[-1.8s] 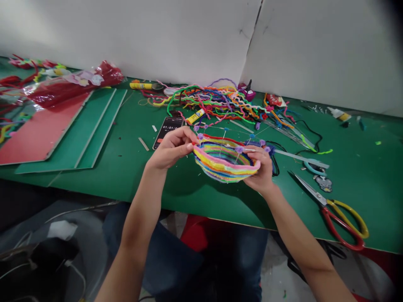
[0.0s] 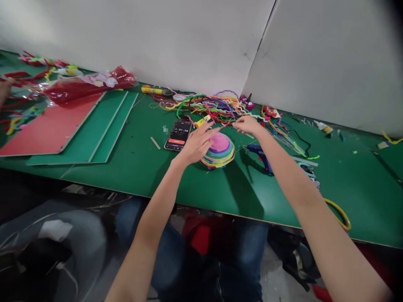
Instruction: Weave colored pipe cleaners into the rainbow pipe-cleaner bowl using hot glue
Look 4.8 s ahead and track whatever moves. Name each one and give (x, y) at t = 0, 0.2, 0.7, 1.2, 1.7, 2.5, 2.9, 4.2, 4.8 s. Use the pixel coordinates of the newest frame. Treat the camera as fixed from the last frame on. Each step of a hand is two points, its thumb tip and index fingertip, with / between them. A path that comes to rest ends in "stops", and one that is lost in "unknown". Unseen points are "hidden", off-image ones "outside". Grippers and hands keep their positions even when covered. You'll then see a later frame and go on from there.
rainbow pipe-cleaner bowl: (218, 150) (220, 151) (217, 154) (219, 153) (224, 147) (225, 146) (225, 145) stops
purple pipe cleaner: hidden hidden hidden outside (245, 119) (236, 121) (222, 126) (199, 167) (234, 217)
left hand: (211, 140)/(218, 131) (213, 156)/(222, 139) (217, 147)/(219, 138) (219, 167)/(222, 138) (230, 157)/(221, 133) (224, 162)/(221, 138) (225, 155)/(222, 136) (207, 136)/(209, 126) (219, 157)/(213, 130)
right hand: (231, 125)/(232, 126) (232, 116)/(235, 112) (230, 114)/(233, 112) (267, 48)/(261, 56) (266, 132)/(260, 137) (258, 151)/(252, 153) (252, 153)/(247, 157) (241, 172)/(239, 177) (218, 150)/(234, 129)

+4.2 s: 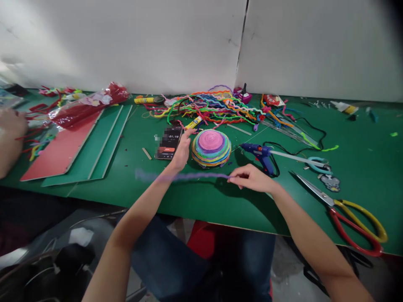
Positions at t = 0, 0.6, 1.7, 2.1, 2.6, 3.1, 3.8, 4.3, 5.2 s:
rainbow pipe-cleaner bowl: (212, 148) (211, 149) (208, 157) (205, 154) (208, 156) (210, 155) (212, 152) (213, 151) (208, 151)
purple pipe cleaner: (184, 177) (225, 230) hidden hidden hidden hidden hidden hidden hidden
left hand: (190, 142)/(195, 130) (207, 163)/(202, 133) (202, 145)/(204, 137) (188, 136)/(198, 133) (200, 144)/(203, 139) (201, 145)/(196, 134) (220, 168)/(220, 148) (220, 167)/(219, 147) (210, 178)/(205, 169)
right hand: (230, 179)/(230, 184) (204, 156)/(221, 130) (217, 145)/(214, 136) (215, 143)/(215, 136) (212, 146)/(213, 136) (216, 142)/(214, 135) (214, 103)/(213, 96) unknown

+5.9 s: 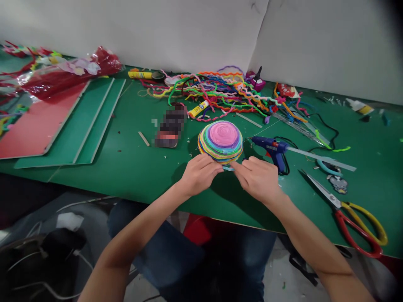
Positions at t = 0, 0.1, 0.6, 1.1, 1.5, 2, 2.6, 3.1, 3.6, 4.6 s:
light blue pipe cleaner: (229, 169) (230, 170) (233, 171) (226, 173) (223, 175) (222, 176) (223, 168) (221, 168) (221, 161) (222, 159)
left hand: (223, 169)/(221, 172) (224, 171)/(222, 177) (228, 179)/(227, 176) (216, 174)/(223, 174) (217, 175)/(220, 174) (218, 176)/(216, 178) (209, 167)/(210, 169) (203, 166)/(202, 170) (196, 158)/(198, 160) (193, 154)/(193, 157)
right hand: (234, 166)/(234, 167) (235, 165)/(234, 166) (238, 164)/(236, 161) (226, 180)/(227, 168) (226, 177)/(224, 175) (228, 174)/(224, 173) (228, 172)/(226, 168) (231, 170)/(237, 174) (236, 162)/(235, 174) (244, 164)/(246, 164)

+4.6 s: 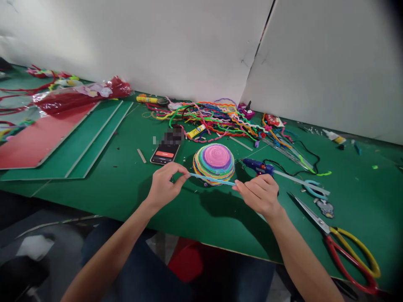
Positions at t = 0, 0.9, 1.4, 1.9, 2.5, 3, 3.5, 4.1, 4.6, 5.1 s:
light blue pipe cleaner: (214, 180) (211, 193) (214, 190) (211, 180) (206, 188) (205, 191) (207, 188) (220, 202) (227, 197) (231, 232)
left hand: (188, 173)/(186, 176) (202, 192)/(207, 188) (201, 187)/(206, 187) (194, 180)/(196, 179) (194, 185)/(198, 186) (197, 189)/(199, 189) (196, 188)/(196, 193) (201, 193)/(200, 199) (186, 197)/(185, 200) (191, 252)/(170, 261)
right hand: (234, 185)/(235, 185) (214, 196)/(216, 194) (222, 188)/(221, 196) (229, 180)/(228, 188) (226, 176)/(231, 198) (227, 178)/(241, 196) (235, 173)/(243, 192) (234, 210)/(250, 220) (268, 193)/(267, 211) (273, 204)/(280, 227)

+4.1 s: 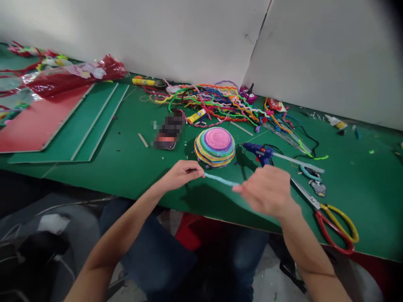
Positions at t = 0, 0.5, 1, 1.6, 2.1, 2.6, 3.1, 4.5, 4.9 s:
light blue pipe cleaner: (221, 180) (228, 180) (233, 212) (268, 206) (209, 229) (212, 205) (208, 205) (232, 192) (238, 184)
left hand: (203, 172)/(202, 178) (189, 177)/(188, 180) (196, 221)/(177, 228) (203, 215)/(207, 215) (251, 239)/(244, 241) (211, 203)/(208, 203) (217, 204)/(214, 205) (194, 175)/(199, 164) (222, 163)/(212, 131)
right hand: (234, 185)/(248, 194) (266, 171)/(264, 189) (271, 181)/(275, 202) (312, 185)/(305, 204) (257, 244)/(265, 263) (269, 237)/(283, 258) (226, 213)/(234, 214) (258, 200)/(266, 204) (264, 181)/(267, 175)

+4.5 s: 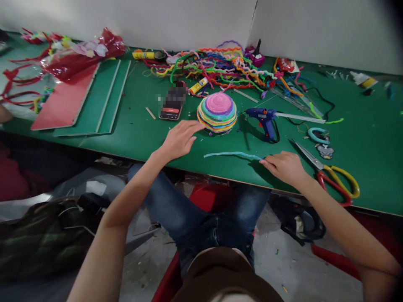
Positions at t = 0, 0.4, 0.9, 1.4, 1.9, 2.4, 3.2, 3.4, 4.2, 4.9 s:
rainbow pipe-cleaner bowl: (217, 112) (220, 113) (206, 101) (217, 121) (211, 118) (211, 119) (205, 114) (204, 114) (207, 115) (208, 115)
light blue pipe cleaner: (234, 154) (237, 144) stops
blue hot glue gun: (264, 118) (264, 118) (264, 118) (264, 118) (264, 118) (264, 118) (264, 116) (260, 115) (248, 133) (247, 130)
left hand: (198, 139)/(202, 129) (225, 128)/(213, 95) (196, 119)/(191, 93) (219, 147)/(209, 99) (209, 124)/(203, 100) (212, 123)/(204, 104) (199, 106)/(199, 103) (198, 105)/(199, 103) (200, 107)/(200, 103) (203, 110)/(201, 103)
right hand: (260, 161)/(268, 166) (267, 144)/(270, 139) (237, 133)/(240, 124) (220, 137)/(223, 139) (220, 135)/(223, 136) (226, 129)/(227, 137) (257, 130)/(265, 124) (250, 124)/(254, 125) (235, 137)/(243, 142) (235, 134)/(244, 142)

